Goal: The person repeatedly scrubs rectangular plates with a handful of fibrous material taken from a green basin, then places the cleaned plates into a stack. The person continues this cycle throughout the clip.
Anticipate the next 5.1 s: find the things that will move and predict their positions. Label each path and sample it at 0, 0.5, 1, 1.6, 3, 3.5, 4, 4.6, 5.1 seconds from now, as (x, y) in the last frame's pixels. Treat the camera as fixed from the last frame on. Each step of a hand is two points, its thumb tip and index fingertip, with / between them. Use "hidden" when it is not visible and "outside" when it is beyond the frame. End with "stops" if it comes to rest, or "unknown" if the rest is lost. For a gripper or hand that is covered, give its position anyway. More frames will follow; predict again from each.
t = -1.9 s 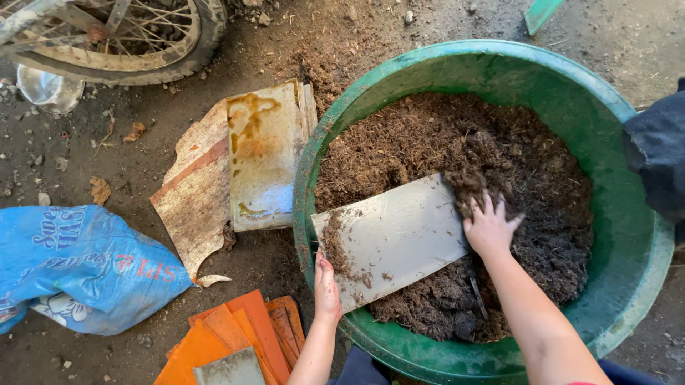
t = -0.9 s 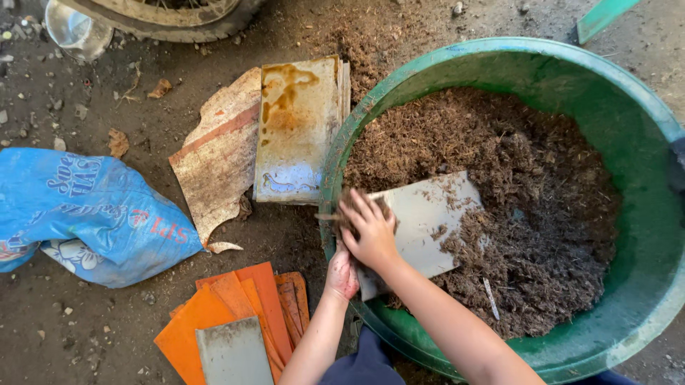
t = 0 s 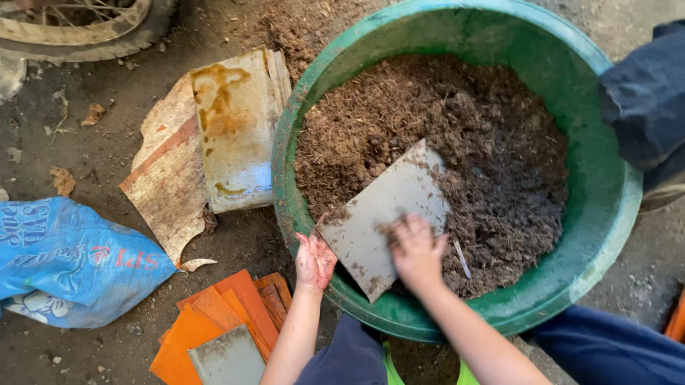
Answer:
grey rectangular plate: (383, 217) (381, 209) (380, 206) (356, 221) (369, 216) (375, 216) (359, 218) (369, 212) (354, 225)
handful of brown fiber: (407, 237) (406, 222) (440, 213) (456, 111) (474, 157) (348, 183) (436, 195) (306, 200) (392, 154)
left hand: (295, 231)/(324, 215) (328, 240)/(342, 230) (326, 225)/(329, 222) (287, 237)/(275, 225) (302, 236)/(286, 219) (300, 234)/(290, 223) stops
right hand: (396, 246)/(397, 222) (397, 222)/(404, 201) (426, 224)/(421, 205) (427, 118)/(451, 92) (456, 166)/(461, 140) (337, 184)/(348, 156) (418, 208)/(428, 183) (309, 216)/(307, 184) (386, 166)/(389, 165)

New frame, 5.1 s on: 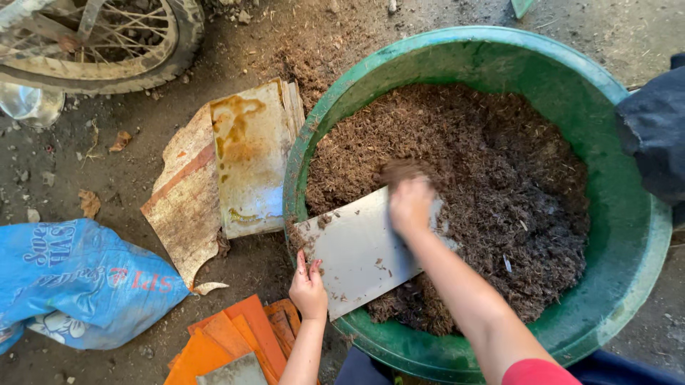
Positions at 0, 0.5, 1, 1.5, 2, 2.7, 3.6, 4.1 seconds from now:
grey rectangular plate: (366, 251) (376, 243) (375, 241) (367, 244) (376, 245) (328, 227) (320, 224) (290, 167)
handful of brown fiber: (405, 180) (344, 200) (409, 259) (373, 225) (473, 179) (436, 211) (412, 223) hidden
left hand: (312, 264)/(300, 250) (309, 264)/(290, 247) (311, 260)/(285, 248) (308, 260)/(282, 247) (323, 259)/(317, 247) (279, 259)/(280, 246) (269, 276)/(265, 260) (221, 193)/(220, 166)
right hand: (398, 192)/(402, 190) (332, 199)/(341, 172) (387, 272)/(384, 257) (361, 232)/(361, 209) (457, 197)/(447, 171) (434, 198)/(435, 179) (396, 240)/(395, 222) (424, 231)/(435, 212)

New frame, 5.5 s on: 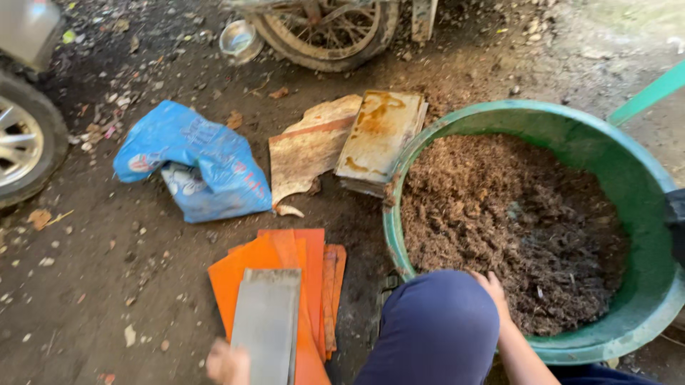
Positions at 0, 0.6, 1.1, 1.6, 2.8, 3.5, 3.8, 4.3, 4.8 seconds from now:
rust-stained rectangular plate: (377, 136) (410, 107) (419, 110) (422, 106) (565, 95) (502, 180) (489, 181) (500, 167) (478, 172)
handful of brown fiber: hidden hidden hidden hidden (473, 280) (445, 227) (483, 231) (435, 237) (476, 215)
left hand: (237, 339)/(217, 330) (345, 173)/(333, 172) (337, 159)/(330, 164) (337, 159)/(335, 163) (368, 163)/(370, 164) (384, 227)/(377, 219) (385, 232)/(376, 223) (389, 237)/(377, 221) (392, 240)/(377, 224)
right hand: (460, 280)/(468, 263) (438, 312)/(450, 282) (435, 311)/(447, 282) (434, 311)/(446, 283) (453, 289)/(451, 268) (413, 230)/(424, 213) (471, 231)/(474, 221) (423, 239)/(444, 225) (465, 216)/(472, 215)

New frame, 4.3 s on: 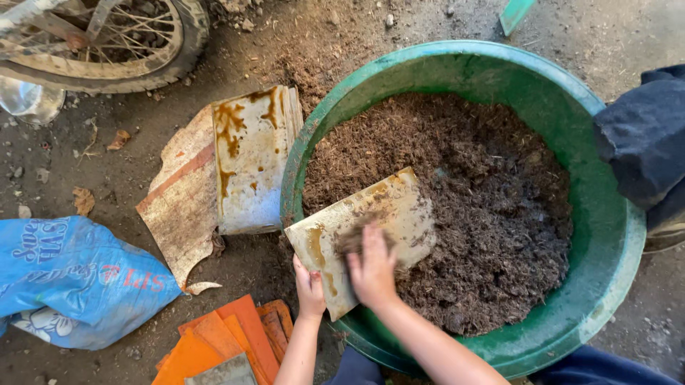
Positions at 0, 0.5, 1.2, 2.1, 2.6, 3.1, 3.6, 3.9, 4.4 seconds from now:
rust-stained rectangular plate: (362, 240) (351, 248) (355, 244) (365, 234) (371, 234) (374, 232) (367, 233) (364, 236) (370, 232)
handful of brown fiber: (364, 242) (399, 186) (400, 187) (390, 214) (487, 212) (476, 265) (389, 220) (340, 225) (442, 226)
left hand: (315, 269)/(298, 246) (321, 265)/(300, 248) (327, 262)/(305, 246) (343, 260)/(311, 241) (341, 264)/(310, 243) (345, 257)/(312, 237) (327, 250)/(314, 233) (320, 253)/(309, 236) (321, 253)/(315, 242)
right hand: (352, 251)/(368, 223) (388, 195)/(395, 187) (394, 191)/(399, 180) (392, 215)/(383, 217) (461, 224)/(484, 194) (456, 283)/(472, 250) (386, 222)/(400, 187) (328, 249)/(336, 213) (421, 233)/(435, 218)

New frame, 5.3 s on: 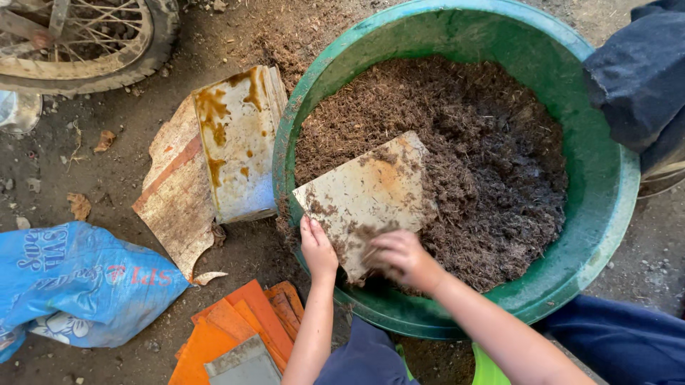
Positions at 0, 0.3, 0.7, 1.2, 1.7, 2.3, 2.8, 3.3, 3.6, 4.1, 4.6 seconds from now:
rust-stained rectangular plate: (364, 203) (364, 201) (361, 191) (359, 197) (356, 203) (335, 210) (342, 211) (349, 205) (347, 208) (334, 220) (338, 216)
handful of brown fiber: (383, 251) (345, 237) (340, 202) (340, 143) (493, 189) (386, 214) (457, 187) (447, 231) (349, 203) (408, 154) (361, 166)
left hand: (314, 222)/(307, 215) (306, 227)/(306, 217) (308, 226)/(309, 212) (333, 231)/(316, 218) (306, 233)/(297, 224) (291, 245)/(282, 239) (293, 247)/(282, 239) (300, 239)/(289, 232) (299, 243)/(288, 235) stops
right hand: (380, 266)/(372, 256) (348, 258)/(337, 244) (341, 215)/(326, 207) (337, 148)/(330, 139) (467, 206)/(473, 179) (366, 237)/(375, 193) (438, 201)/(440, 200) (428, 252)/(431, 227) (332, 232)/(349, 190) (391, 152)/(390, 140) (343, 172)/(334, 157)

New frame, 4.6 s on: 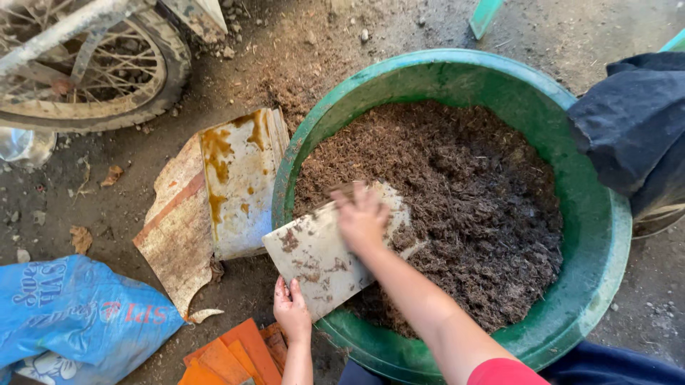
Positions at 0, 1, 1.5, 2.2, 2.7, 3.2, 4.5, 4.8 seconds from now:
rust-stained rectangular plate: (337, 251) (355, 210) (340, 229) (350, 248) (347, 250) (345, 249) (355, 242) (359, 236)
handful of brown fiber: (360, 203) (382, 262) (395, 289) (355, 253) (405, 233) (395, 188) (453, 237) (496, 215)
left hand: (294, 281)/(284, 273) (285, 208)/(298, 207) (284, 244)/(278, 234) (297, 282)/(297, 267) (303, 289)/(295, 273) (305, 290)/(292, 274) (309, 287)/(296, 269) (314, 280)/(301, 262)
right hand: (342, 210)/(333, 194) (373, 305)/(360, 260) (392, 318)/(381, 290) (326, 276)/(326, 250) (392, 236)/(409, 215) (380, 198)/(393, 173) (436, 247)/(440, 228) (473, 234)/(487, 204)

